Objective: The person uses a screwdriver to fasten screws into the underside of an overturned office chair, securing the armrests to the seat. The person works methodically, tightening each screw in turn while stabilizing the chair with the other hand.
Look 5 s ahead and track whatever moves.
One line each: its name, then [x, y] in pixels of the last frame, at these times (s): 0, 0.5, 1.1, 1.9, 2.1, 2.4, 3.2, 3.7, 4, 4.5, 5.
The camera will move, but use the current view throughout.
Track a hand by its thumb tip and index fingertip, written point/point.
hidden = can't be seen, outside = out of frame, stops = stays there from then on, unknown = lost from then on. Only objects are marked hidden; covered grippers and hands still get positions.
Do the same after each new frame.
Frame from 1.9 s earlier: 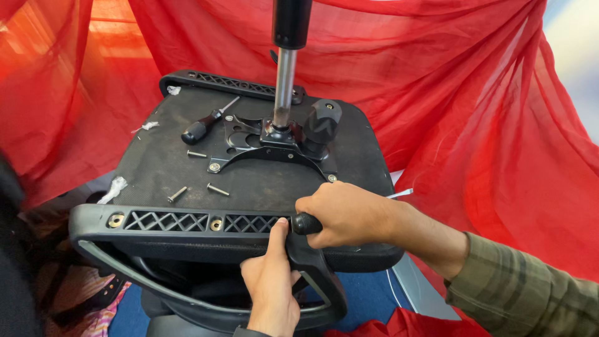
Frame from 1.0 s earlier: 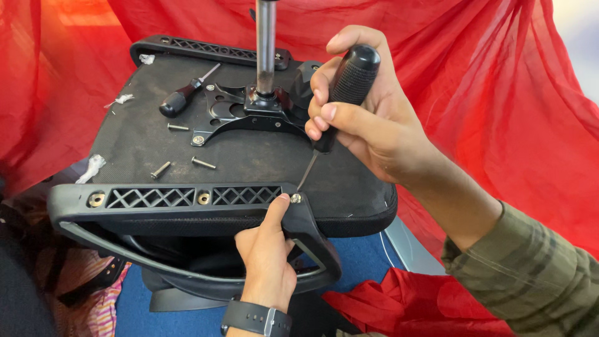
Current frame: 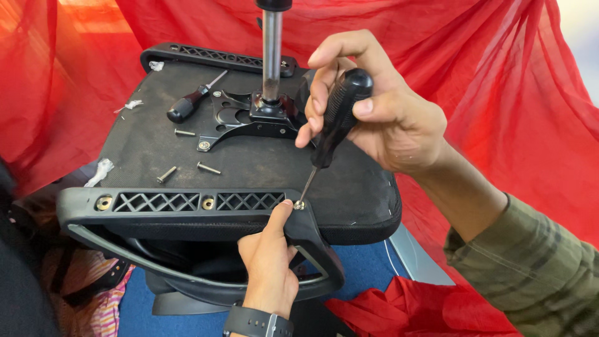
large black-handled screwdriver: [337, 122] [338, 123] [327, 128] [327, 126] [325, 125] [325, 134] [325, 127] [323, 129] [321, 133] [327, 135] [324, 139]
left hand: [287, 203]/[291, 212] [289, 206]/[293, 213] [285, 205]/[292, 216] [283, 209]/[289, 218] [284, 210]/[292, 221] [287, 210]/[291, 221] [286, 212]/[295, 225] [288, 212]/[292, 224] [289, 211]/[294, 225] [287, 212]/[291, 223] [286, 210]/[291, 228]
right hand: [364, 106]/[322, 66] [309, 124]/[336, 95] [329, 93]/[330, 92] [312, 123]/[325, 90] [320, 100]/[319, 88] [306, 120]/[329, 98] [313, 103]/[308, 82] [319, 103]/[308, 79] [321, 94]/[318, 92] [319, 96]/[319, 99] [325, 108]/[327, 109]

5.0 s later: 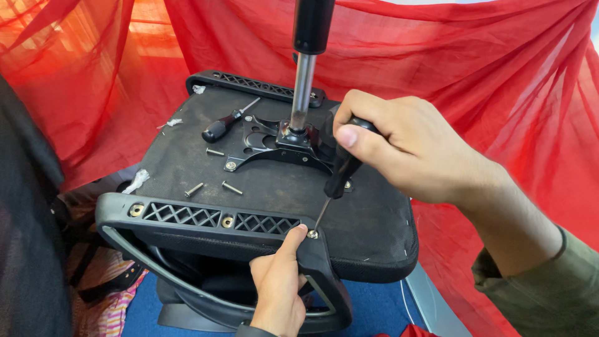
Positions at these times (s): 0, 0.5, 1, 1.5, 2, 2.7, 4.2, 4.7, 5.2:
large black-handled screwdriver: [344, 165] [342, 166] [343, 167] [343, 164] [331, 172] [349, 165] [347, 172] [346, 163] [354, 167]
left hand: [302, 228]/[305, 246] [300, 229]/[304, 246] [301, 228]/[305, 249] [300, 231]/[303, 247] [300, 227]/[306, 243] [302, 229]/[304, 244] [302, 226]/[303, 245] [300, 223]/[288, 237] [300, 225]/[294, 239]
right hand: [348, 137]/[350, 137] [330, 141]/[332, 132] [325, 147]/[320, 113] [328, 146]/[322, 117] [311, 154]/[300, 114] [343, 140]/[352, 135] [331, 156]/[351, 138] [340, 140]/[346, 131] [352, 150]/[363, 142]

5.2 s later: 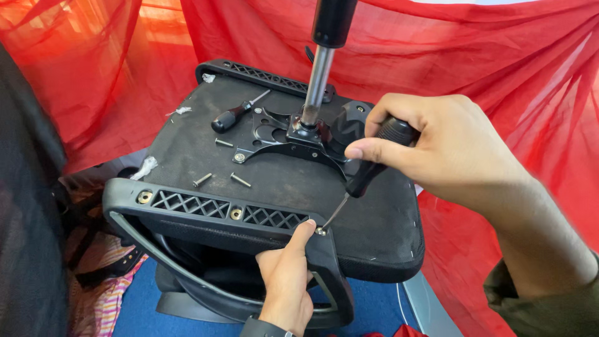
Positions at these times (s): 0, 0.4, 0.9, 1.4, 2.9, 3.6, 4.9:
left hand: [309, 222]/[301, 237] [312, 224]/[307, 236] [309, 226]/[298, 239] [310, 223]/[301, 234] [310, 221]/[288, 234] [311, 221]/[281, 234] [311, 222]/[283, 240]
right hand: [370, 151]/[381, 143] [370, 153]/[347, 133] [380, 153]/[355, 128] [367, 139]/[355, 115] [371, 133]/[357, 117] [362, 132]/[371, 128] [372, 113]/[364, 114]

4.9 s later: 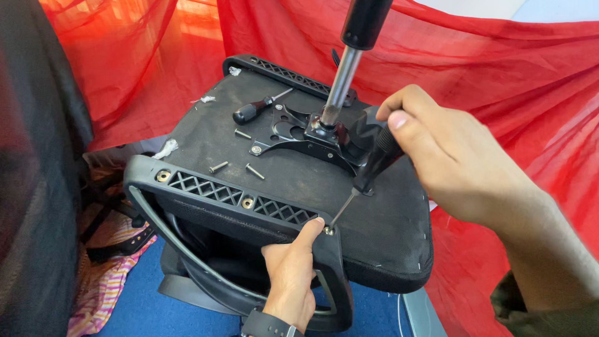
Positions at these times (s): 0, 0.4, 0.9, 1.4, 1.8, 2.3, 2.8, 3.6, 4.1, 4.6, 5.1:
large black-handled screwdriver: [377, 162] [380, 168] [373, 166] [378, 163] [379, 168] [391, 170] [376, 164] [368, 166] [380, 176] [382, 172] [381, 183]
left hand: [319, 220]/[289, 236] [317, 218]/[301, 224] [315, 217]/[298, 222] [314, 212]/[301, 219] [316, 215]/[308, 222] [315, 215]/[310, 226] [315, 214]/[313, 225] [314, 216]/[300, 221] [316, 214]/[289, 221] [313, 214]/[293, 222] [315, 215]/[292, 228]
right hand: [392, 116]/[383, 116] [373, 141]/[393, 138] [363, 145]/[375, 130] [389, 144]/[375, 118] [378, 160]/[394, 132] [402, 182]/[394, 154] [387, 164]/[384, 126] [384, 142]/[376, 125] [387, 146]/[389, 151] [395, 143]/[411, 145] [380, 164]/[397, 160]

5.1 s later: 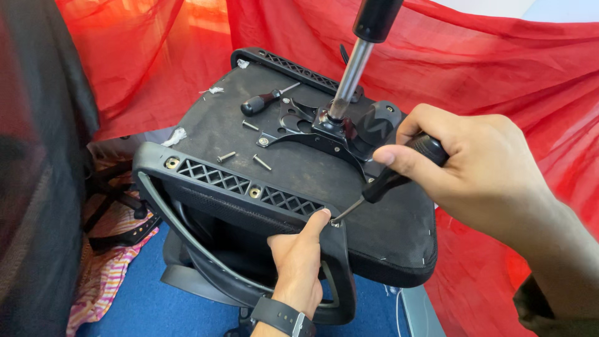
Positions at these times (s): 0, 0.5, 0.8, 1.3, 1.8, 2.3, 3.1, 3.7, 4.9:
large black-handled screwdriver: [393, 175] [397, 169] [386, 171] [397, 164] [398, 169] [393, 163] [404, 166] [399, 165] [400, 175]
left hand: [324, 208]/[300, 220] [324, 209]/[297, 222] [323, 207]/[298, 225] [325, 210]/[294, 227] [325, 207]/[296, 223] [324, 205]/[301, 214] [326, 211]/[332, 225] stops
right hand: [393, 155]/[409, 152] [392, 151]/[414, 143] [401, 146]/[390, 121] [415, 131]/[420, 132] [397, 154]/[416, 142] [391, 172]/[400, 134] [417, 182]/[414, 148] [398, 160]/[420, 144] [424, 178]/[393, 160]

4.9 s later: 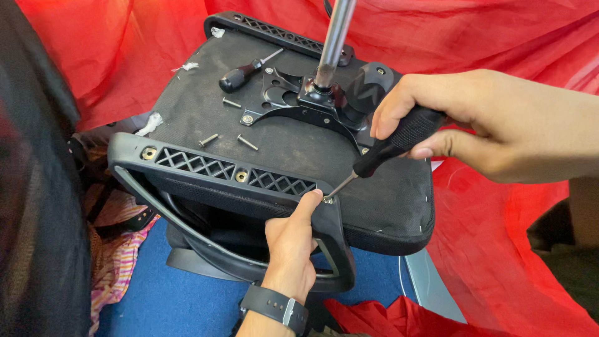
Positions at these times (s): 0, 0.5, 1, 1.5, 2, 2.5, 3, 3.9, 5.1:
large black-handled screwdriver: [388, 148] [383, 137] [376, 129] [381, 141] [378, 131] [382, 133] [374, 137] [375, 136] [392, 113]
silver screw: [328, 199] [329, 200] [329, 199] [331, 201] [329, 199] [326, 200] [325, 199] [320, 198] [315, 196]
left hand: [317, 193]/[324, 207] [318, 194]/[322, 208] [320, 193]/[322, 211] [319, 193]/[322, 202] [319, 192]/[319, 207] [317, 192]/[320, 211] [315, 193]/[321, 207] [311, 189]/[318, 202] [226, 173]/[240, 190]
right hand: [414, 149]/[380, 132] [392, 142]/[385, 109] [383, 98]/[390, 76] [373, 134]/[387, 111] [379, 129]/[378, 91] [361, 137]/[390, 107] [378, 136]/[376, 105] [375, 138]/[380, 106] [408, 106]/[423, 61]

